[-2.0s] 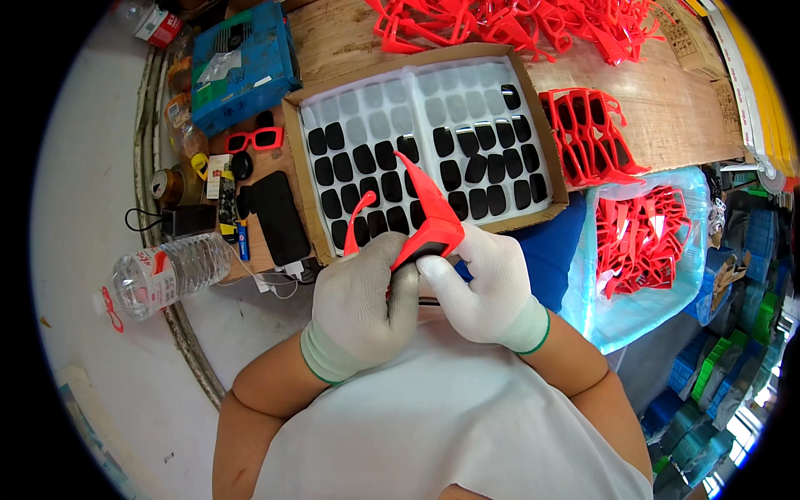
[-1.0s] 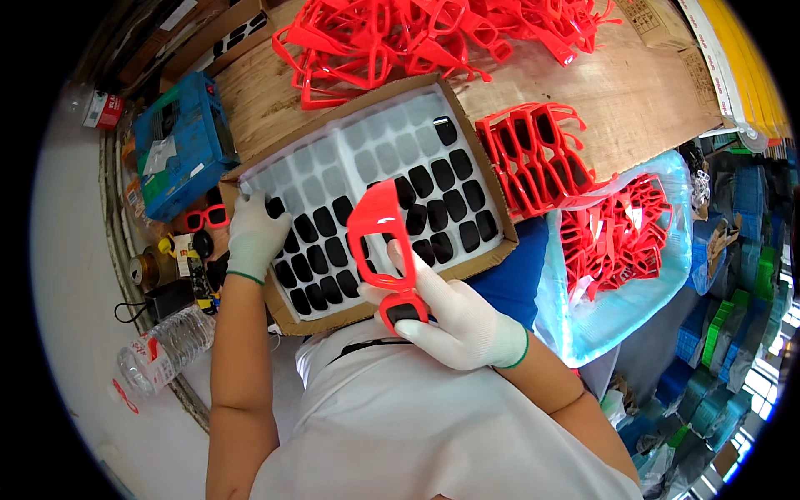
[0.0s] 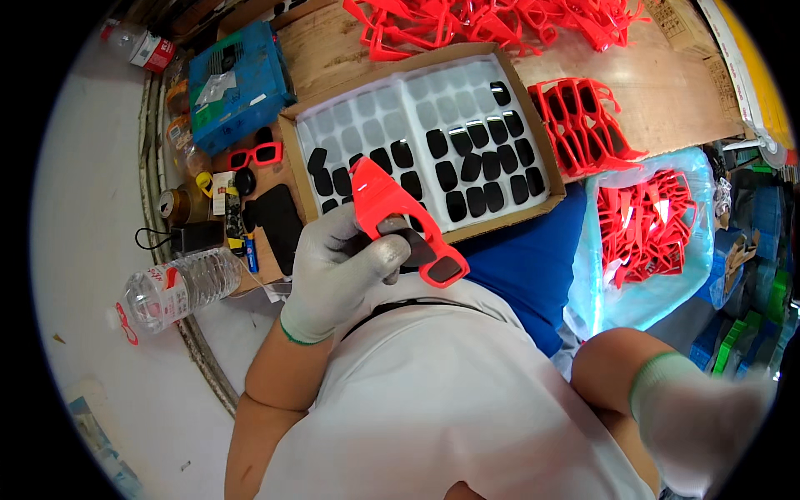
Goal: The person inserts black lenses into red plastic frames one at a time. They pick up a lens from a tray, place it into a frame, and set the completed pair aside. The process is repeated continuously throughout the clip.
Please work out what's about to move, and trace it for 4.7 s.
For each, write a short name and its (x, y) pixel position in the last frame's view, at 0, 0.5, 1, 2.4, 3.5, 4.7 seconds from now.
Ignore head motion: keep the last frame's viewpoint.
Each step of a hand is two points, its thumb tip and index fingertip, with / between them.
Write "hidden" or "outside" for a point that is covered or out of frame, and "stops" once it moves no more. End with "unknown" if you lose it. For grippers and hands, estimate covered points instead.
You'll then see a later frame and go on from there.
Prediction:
black lens: (444, 269) (440, 282) (442, 282) (442, 287) hidden hidden
black lens: (414, 247) (415, 261) (421, 263) (417, 249) (417, 244) (404, 271)
left hand: (396, 242)/(401, 225) (403, 268)/(414, 246) (410, 263)/(423, 244) (400, 240)/(410, 228) (401, 245)/(410, 228) (381, 280)/(401, 260)

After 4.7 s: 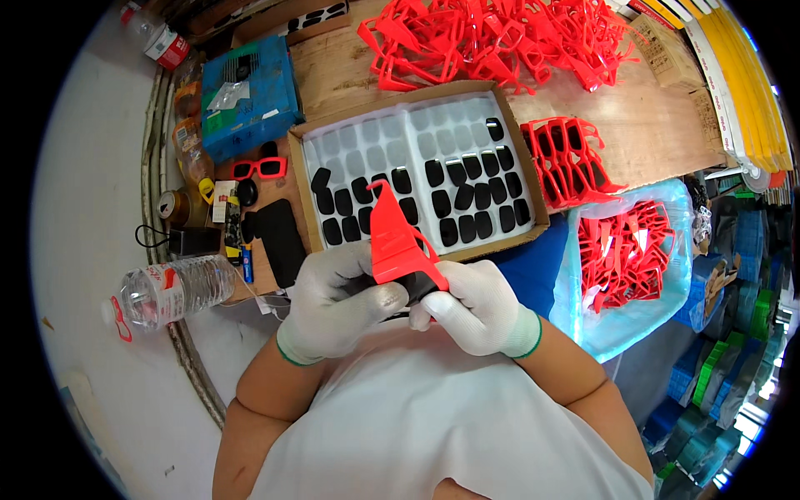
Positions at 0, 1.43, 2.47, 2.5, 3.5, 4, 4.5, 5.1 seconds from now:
red sunglasses frame: (408, 259) (478, 206) (541, 165) stops
red sunglasses frame: hidden hidden (358, 156) (358, 166) (378, 235) (418, 237) (426, 248) (429, 258)
black lens: (414, 286) (478, 214) hidden hidden hidden hidden hidden hidden
black lens: (495, 127) (495, 127) hidden hidden (401, 428) (429, 316) (442, 259) (442, 266)
left hand: (393, 293)/(411, 276) (462, 177)/(457, 158) (361, 185)/(366, 158) (365, 199)/(365, 161) (369, 258)/(382, 239) (412, 261)/(416, 251) (417, 279)/(425, 268) (418, 286)/(426, 276)
right hand: (428, 301)/(414, 300) (498, 241)/(489, 191) (494, 148)/(499, 122) (489, 143)/(496, 117) (425, 445)/(438, 420) (446, 259)/(437, 239) (452, 255)/(441, 243) (453, 255)/(433, 263)

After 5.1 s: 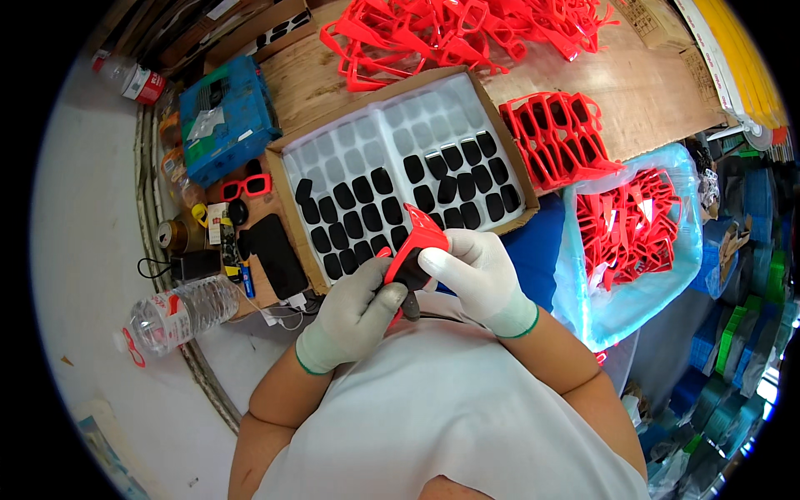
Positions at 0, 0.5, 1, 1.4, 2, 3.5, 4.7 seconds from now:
red sunglasses frame: (405, 259) (405, 262) (399, 263) (397, 263) (407, 262) (410, 265) (403, 240)
black lens: (412, 269) (414, 272) (407, 274) (401, 274) (401, 283) (400, 286) (444, 244)
left hand: (397, 289)/(408, 277) (396, 287)/(410, 279) (391, 284)/(402, 281) (390, 287)/(401, 282) (396, 295)/(399, 283) (401, 291)/(394, 283) (305, 193)/(296, 187)
right hand: (426, 255)/(410, 264) (434, 267)/(411, 268) (427, 273)/(405, 270) (423, 266)/(403, 271) (415, 275)/(414, 280) (416, 282)/(419, 285) (454, 258)/(453, 261)

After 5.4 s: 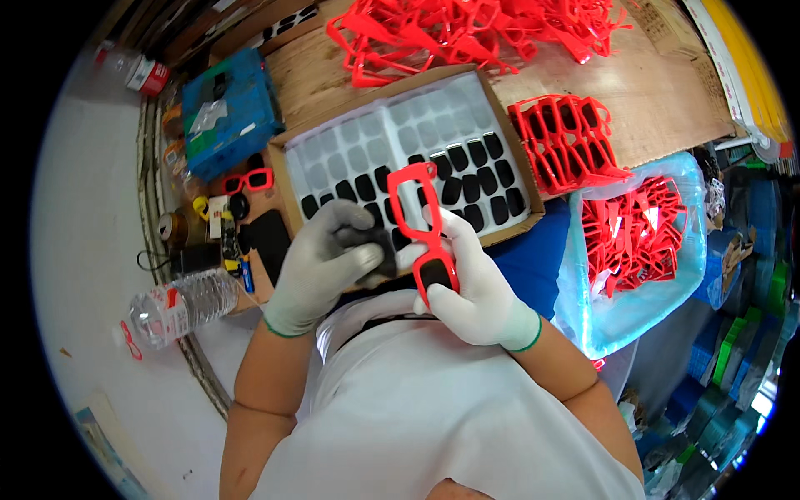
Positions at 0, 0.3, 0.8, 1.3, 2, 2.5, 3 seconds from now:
red sunglasses frame: (425, 240) (398, 254) (395, 248) (400, 251) (399, 253) (391, 254) (390, 242)
black lens: (435, 276) (434, 284) (432, 296) (430, 308) (429, 311) hidden hidden
black lens: (372, 247) (387, 268) (386, 269) (392, 273) (388, 274) (383, 278) (378, 265)
left hand: (372, 243)/(369, 225) (375, 269)/(382, 247) (386, 266)/(399, 255) (390, 260)/(400, 254) (383, 271)/(393, 259) (386, 276)/(396, 260) (381, 250)/(386, 248)
right hand: (439, 288)/(420, 214) (411, 293)/(402, 281) (420, 283)/(405, 282) (421, 284)/(405, 285) (421, 285)/(399, 285) (420, 285)/(407, 288) (410, 272)/(403, 274)

